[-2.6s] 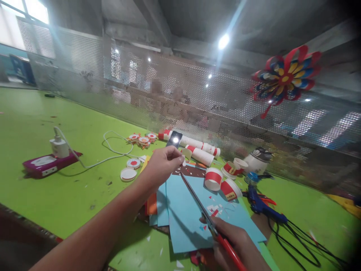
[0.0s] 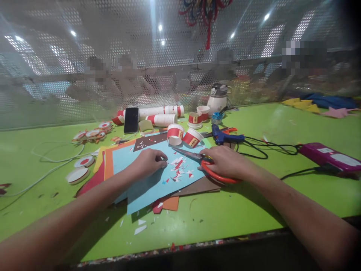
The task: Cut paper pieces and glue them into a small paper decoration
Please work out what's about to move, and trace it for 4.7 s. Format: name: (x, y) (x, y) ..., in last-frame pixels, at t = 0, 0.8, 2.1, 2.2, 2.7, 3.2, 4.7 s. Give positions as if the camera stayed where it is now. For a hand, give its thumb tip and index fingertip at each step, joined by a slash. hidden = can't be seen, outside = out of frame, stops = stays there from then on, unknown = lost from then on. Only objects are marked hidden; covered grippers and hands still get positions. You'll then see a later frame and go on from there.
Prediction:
red and yellow handled scissors: (201, 158) (200, 160) (201, 160) (201, 160) (201, 156) (180, 131) (151, 137)
small red and white paper strip: (179, 164) (179, 164) (183, 162) (182, 160) (173, 154) (157, 157) (147, 165)
left hand: (167, 163)/(167, 162) (171, 159)/(177, 155) (181, 163)/(178, 167) (182, 163)/(178, 165) (173, 162)/(171, 161) (149, 162)/(155, 159) (142, 172)/(144, 178)
right hand: (203, 163)/(200, 155) (205, 164)/(202, 159) (206, 165)/(206, 163) (205, 165)/(205, 163) (205, 162)/(199, 156) (181, 152)/(176, 135) (146, 160)/(147, 158)

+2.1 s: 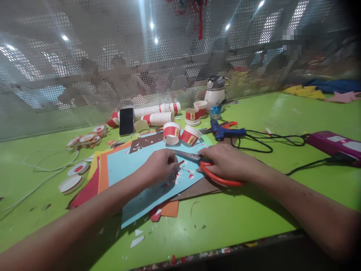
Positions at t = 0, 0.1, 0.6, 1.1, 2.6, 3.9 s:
red and yellow handled scissors: (201, 159) (201, 159) (200, 155) (172, 130) (138, 139) (143, 145)
small red and white paper strip: (181, 163) (179, 160) (169, 156) (149, 161) (137, 170) (129, 166)
left hand: (179, 164)/(176, 168) (179, 164)/(176, 167) (169, 165)/(167, 163) (139, 168)/(146, 163) (131, 179)/(134, 186) (122, 160)/(124, 164)
right hand: (206, 164)/(206, 162) (205, 164)/(205, 162) (204, 161)/(198, 155) (174, 154)/(169, 134) (134, 166)/(135, 163) (141, 166)/(136, 156)

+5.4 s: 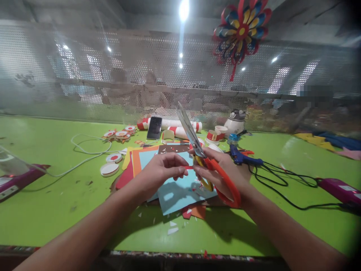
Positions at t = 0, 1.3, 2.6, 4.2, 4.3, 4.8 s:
red and yellow handled scissors: (199, 151) (187, 170) (189, 174) (192, 177) stops
small red and white paper strip: (189, 168) hidden (155, 136) stops
left hand: (188, 172)/(188, 170) (187, 167)/(187, 172) (154, 134)/(154, 137) stops
right hand: (195, 171)/(189, 155) (192, 179)/(180, 162) (185, 181)/(187, 185) (190, 186)/(187, 175) (189, 185)/(186, 176) (187, 184)/(185, 185)

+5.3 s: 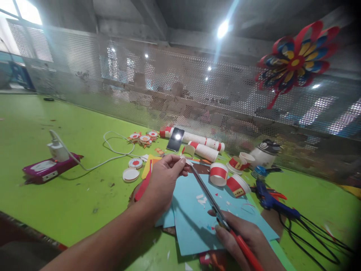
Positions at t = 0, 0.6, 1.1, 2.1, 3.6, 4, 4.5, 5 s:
red and yellow handled scissors: (221, 218) (221, 217) (219, 217) (221, 219) (225, 221) (226, 221) (226, 222) (226, 224)
left hand: (188, 158)/(187, 163) (188, 159)/(187, 163) (188, 159)/(187, 163) (188, 160)/(187, 164) (190, 164)/(186, 167) (191, 164)/(186, 167) (191, 166)/(187, 168) (191, 167)/(187, 169)
right hand: (217, 226)/(212, 217) (217, 226)/(211, 221) (216, 226)/(211, 219) (215, 227)/(209, 218) (230, 237)/(212, 227) (231, 236)/(213, 225) (230, 237)/(212, 230) (228, 238)/(215, 236)

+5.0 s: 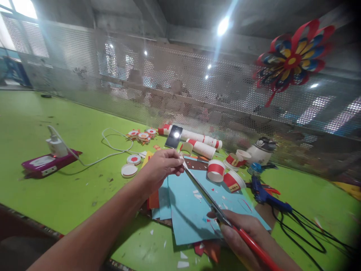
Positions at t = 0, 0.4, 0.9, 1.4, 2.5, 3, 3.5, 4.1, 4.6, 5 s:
left hand: (187, 162)/(183, 163) (187, 161)/(183, 163) (189, 161)/(183, 164) (183, 154)/(180, 157) stops
right hand: (220, 226)/(209, 226) (219, 226)/(212, 236) (214, 226)/(205, 228) (216, 233)/(209, 231) unknown

